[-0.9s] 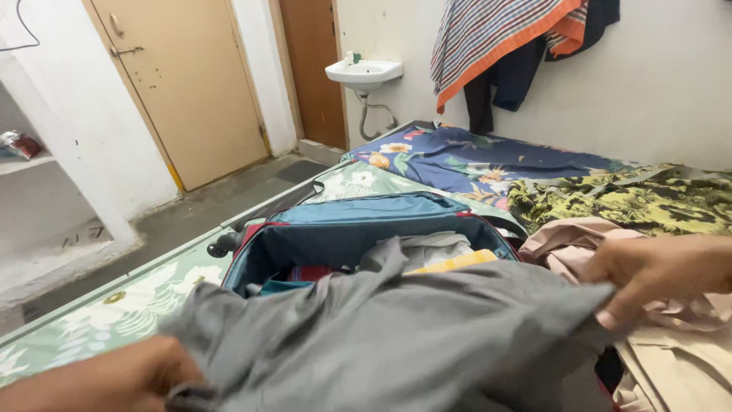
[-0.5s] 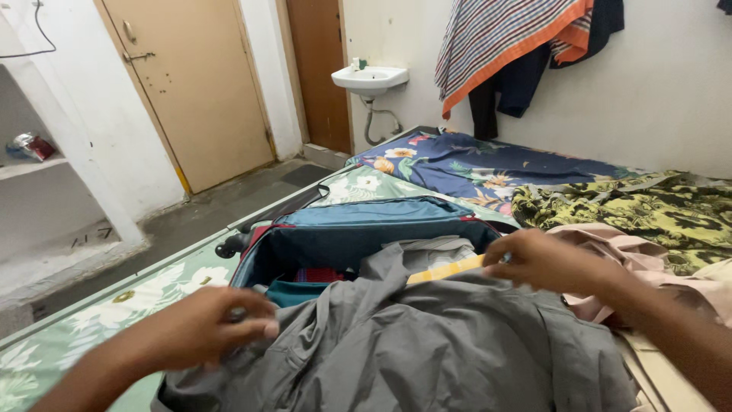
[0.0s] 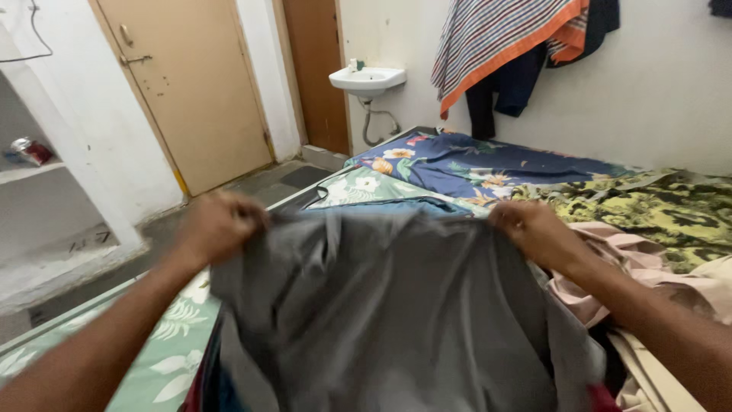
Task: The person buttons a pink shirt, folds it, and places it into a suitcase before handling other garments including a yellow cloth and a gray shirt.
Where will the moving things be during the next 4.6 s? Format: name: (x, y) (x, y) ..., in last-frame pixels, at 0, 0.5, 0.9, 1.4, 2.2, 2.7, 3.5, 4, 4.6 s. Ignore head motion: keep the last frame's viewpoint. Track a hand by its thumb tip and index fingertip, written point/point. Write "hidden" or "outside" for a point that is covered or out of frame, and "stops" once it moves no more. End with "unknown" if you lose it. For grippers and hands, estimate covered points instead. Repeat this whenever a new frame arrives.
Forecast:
gray shirt: (395, 315) (387, 265) (389, 310) (381, 315) (421, 339) (413, 327) (426, 323) (425, 332) (435, 332)
left hand: (252, 219)/(269, 217) (258, 161)/(273, 157) (300, 189)/(302, 189) (330, 181)/(336, 200) (333, 311)/(335, 300) (317, 244)/(308, 245) (359, 401)/(354, 367) (359, 331)/(363, 314) (355, 314)/(357, 307)
right hand: (497, 221)/(487, 224) (537, 162)/(526, 165) (475, 212)/(487, 216) (388, 313)/(375, 249) (453, 295)/(456, 289) (446, 272)/(447, 243) (386, 339)/(371, 333) (392, 318)/(378, 312) (399, 310)/(393, 308)

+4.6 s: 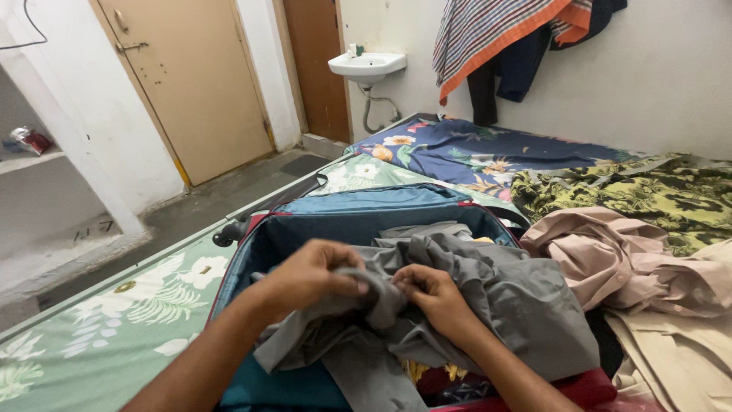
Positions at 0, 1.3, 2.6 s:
gray shirt: (435, 307) (429, 308) (396, 293)
left hand: (355, 288)/(357, 282) (339, 258)/(332, 248) (212, 231)/(242, 241)
right hand: (400, 287)/(394, 285) (399, 276)/(394, 276) (435, 250)/(428, 248)

